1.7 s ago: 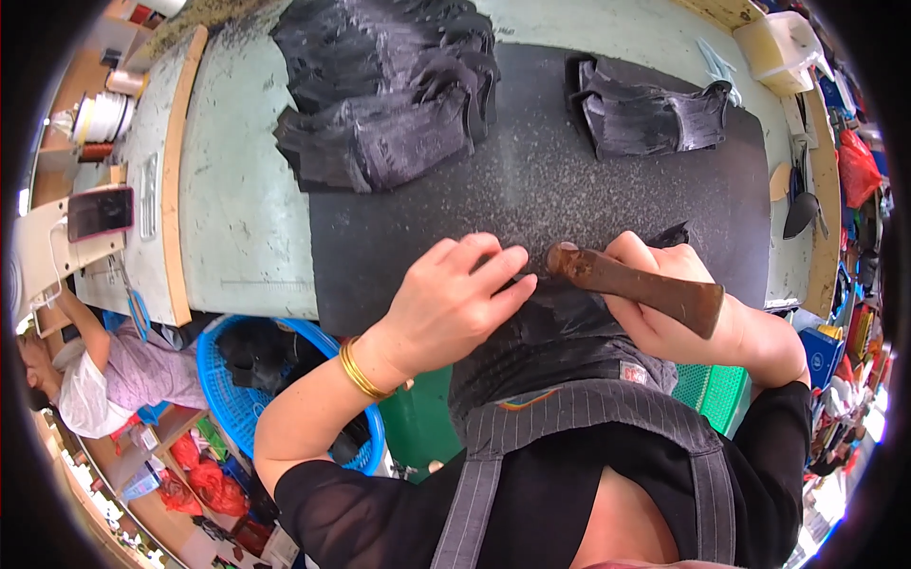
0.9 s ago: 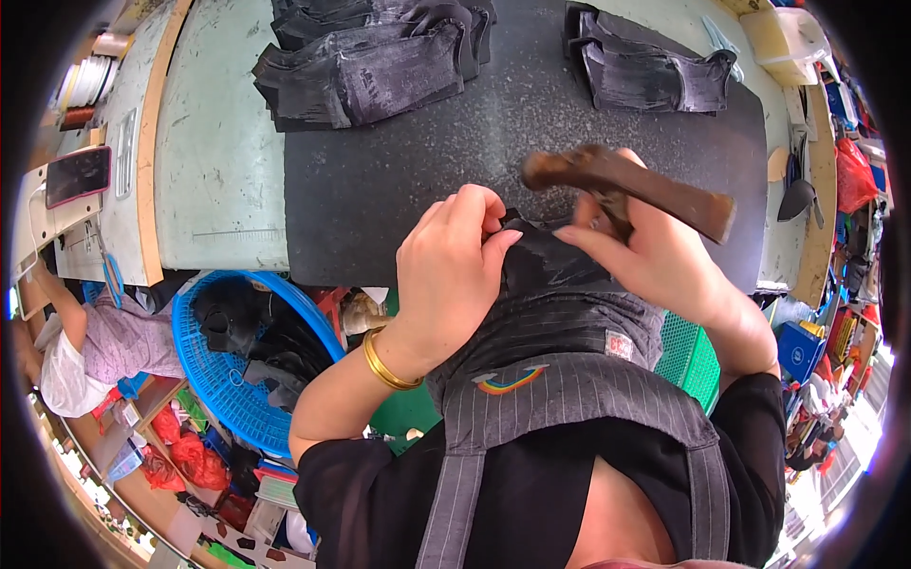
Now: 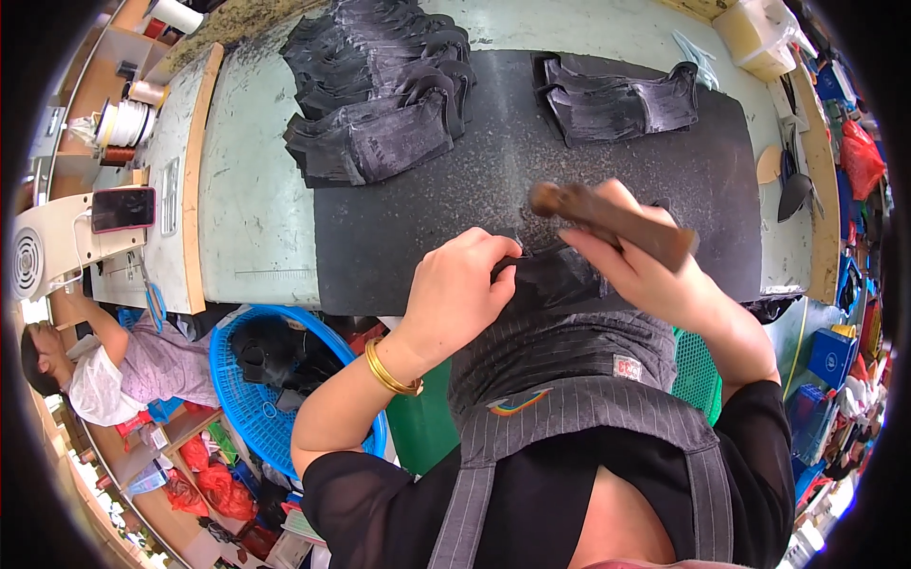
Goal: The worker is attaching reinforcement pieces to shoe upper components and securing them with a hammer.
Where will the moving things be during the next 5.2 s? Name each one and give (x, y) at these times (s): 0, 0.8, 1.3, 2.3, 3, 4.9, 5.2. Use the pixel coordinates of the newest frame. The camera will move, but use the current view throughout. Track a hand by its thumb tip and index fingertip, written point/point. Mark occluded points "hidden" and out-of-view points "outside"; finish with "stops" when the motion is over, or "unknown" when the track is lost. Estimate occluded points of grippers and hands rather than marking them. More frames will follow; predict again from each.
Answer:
rusty hammer: (609, 222) (618, 302) (639, 273) (638, 252) (639, 254) (616, 237) (616, 240)
black leather shoe upper piece: (567, 276) (612, 259) (599, 267) (600, 276) (591, 253) (581, 272) (582, 275)
left hand: (504, 268)/(510, 252) (544, 270)/(549, 258) (547, 278)/(550, 264) (539, 279)/(545, 265) (538, 256)/(538, 238) (525, 276)/(522, 253) (529, 267)/(521, 253)
right hand: (572, 250)/(567, 222) (605, 318)/(603, 276) (617, 285)/(600, 256) (619, 275)/(609, 244) (616, 266)/(591, 230) (586, 260)/(583, 243) (588, 261)/(588, 250)

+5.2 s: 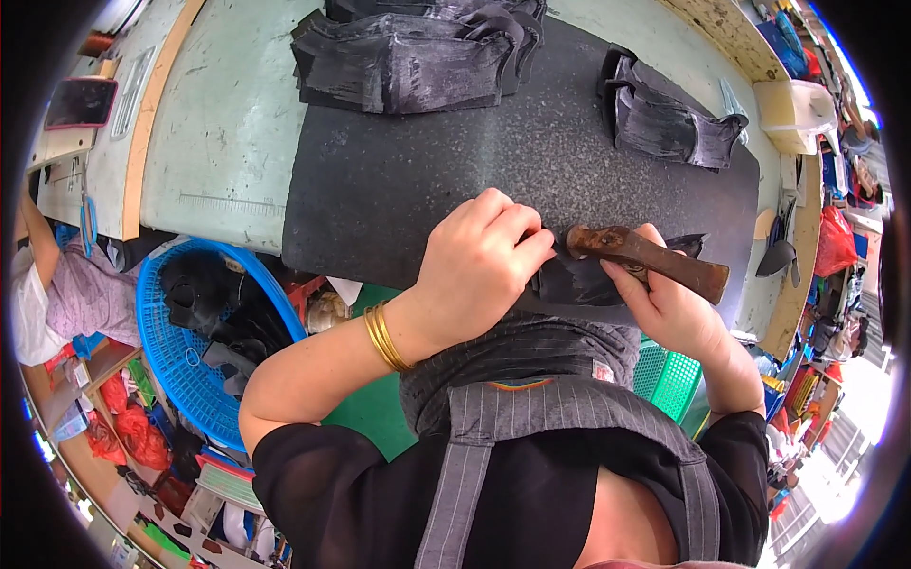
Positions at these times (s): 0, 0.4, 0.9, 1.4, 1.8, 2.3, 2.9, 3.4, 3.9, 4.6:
rusty hammer: (641, 256) (626, 271) (629, 222) (687, 258) (621, 323) (572, 393) (635, 204) (661, 200) (716, 218) (667, 276)
black leather shoe upper piece: (598, 282) (591, 284) (586, 267) (615, 269) (642, 244) (612, 235) (600, 250) (619, 274) (650, 273) (646, 277)
left hand: (540, 260)/(537, 242) (527, 260)/(533, 239) (532, 281)/(537, 265) (541, 257)/(552, 241) (582, 276)/(573, 276) (559, 260)/(559, 263) (555, 247)/(552, 238) (585, 248)/(579, 195) (622, 243)/(617, 202) (609, 258)/(609, 226)
right hand: (606, 269)/(609, 258) (596, 277)/(592, 258) (597, 241)/(599, 225) (638, 272)/(648, 244) (576, 323)/(610, 299) (579, 366)/(593, 359) (593, 278)/(603, 189) (629, 250)/(642, 211) (671, 244)/(686, 211) (636, 261)/(661, 243)

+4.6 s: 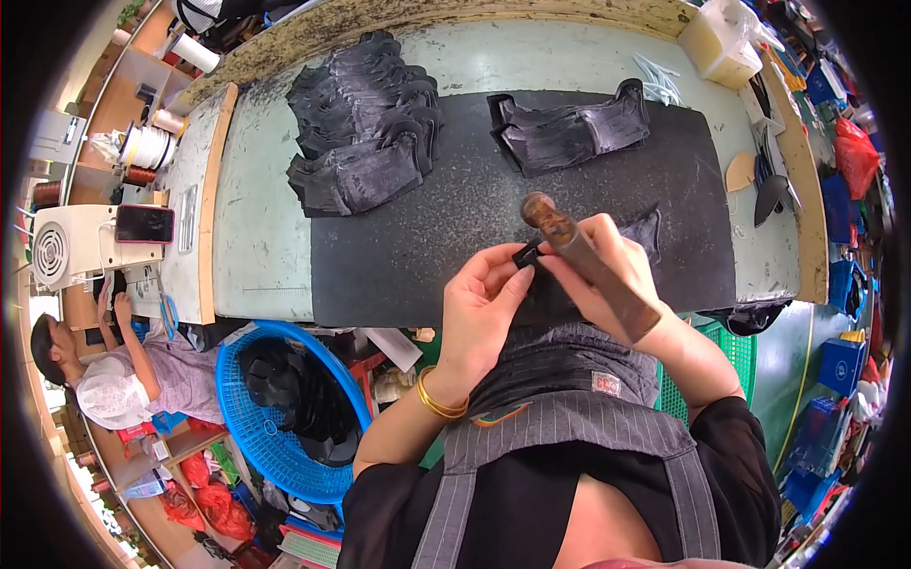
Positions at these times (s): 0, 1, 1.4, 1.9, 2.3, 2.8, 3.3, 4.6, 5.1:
rusty hammer: (587, 265) (381, 121) (411, 116) (579, 282) (583, 272) (570, 254) (565, 268) (560, 271) (589, 259)
black leather shoe upper piece: (581, 273) (567, 130) stops
black leather shoe upper piece: (359, 174) (382, 184) (357, 284) (500, 298) (483, 305) (485, 304) (489, 310) (501, 308) (531, 291)
left hand: (524, 268)/(522, 244) (376, 184)/(370, 175) (329, 284)/(307, 268) (515, 281)/(516, 264) (513, 291)/(520, 277) (507, 287)/(512, 272) (500, 292)/(500, 284) (491, 292)/(496, 281) (515, 268)/(518, 252)
right hand: (552, 263)/(565, 239) (377, 149)/(361, 133) (390, 143)/(389, 123) (573, 301)/(551, 272) (565, 292)/(544, 256) (561, 279)/(538, 253) (558, 289)/(528, 265) (555, 292)/(526, 262) (578, 274)/(558, 249)

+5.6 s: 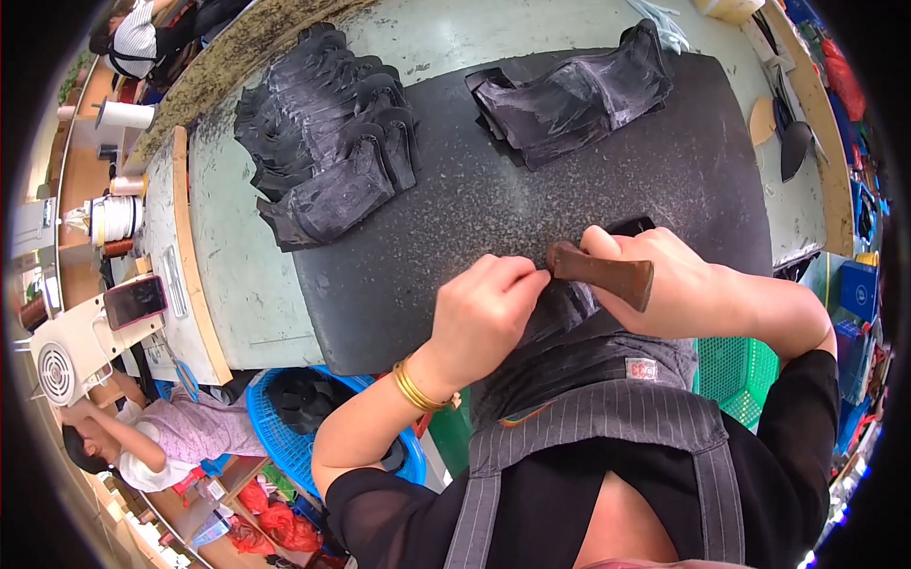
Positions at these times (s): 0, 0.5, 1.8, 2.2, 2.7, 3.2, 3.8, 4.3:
rusty hammer: (599, 272) (598, 279) (562, 319) (572, 290) (578, 304) (543, 301) (608, 273) (569, 382)
black leather shoe upper piece: (555, 307) (552, 314) (541, 328) (537, 326) (541, 330) (548, 321) (551, 319) (600, 271)
left hand: (526, 291)/(539, 276) (517, 307)/(527, 292) (486, 315)/(482, 300) (487, 331)/(479, 313) (491, 332)/(482, 310) (525, 356)/(502, 334) (480, 312)/(480, 298) (517, 311)/(515, 310)
right hand: (605, 288)/(575, 259) (596, 300)/(554, 275) (562, 320)/(517, 303) (552, 316)/(544, 305) (553, 319)/(543, 305) (526, 317)/(513, 306) (577, 306)/(562, 277) (578, 380)/(586, 369)

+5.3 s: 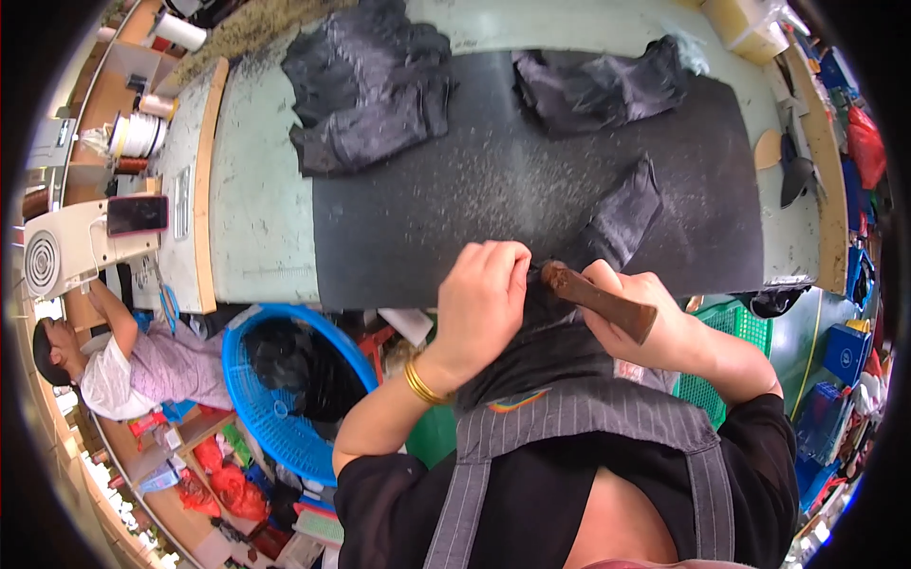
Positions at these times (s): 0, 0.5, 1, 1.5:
rusty hammer: (595, 297) (622, 93) (422, 55) (460, 91)
black leather shoe upper piece: (605, 242) (612, 93) (609, 82) (609, 82)
black leather shoe upper piece: (370, 131) (370, 131) (392, 132) (389, 144)
left hand: (522, 263)/(521, 254) (513, 60)/(508, 35) (386, 131)/(379, 114) (391, 148)/(394, 129)
right hand: (584, 312)/(564, 283) (608, 106)/(603, 85) (415, 103)/(409, 67) (426, 133)/(414, 100)

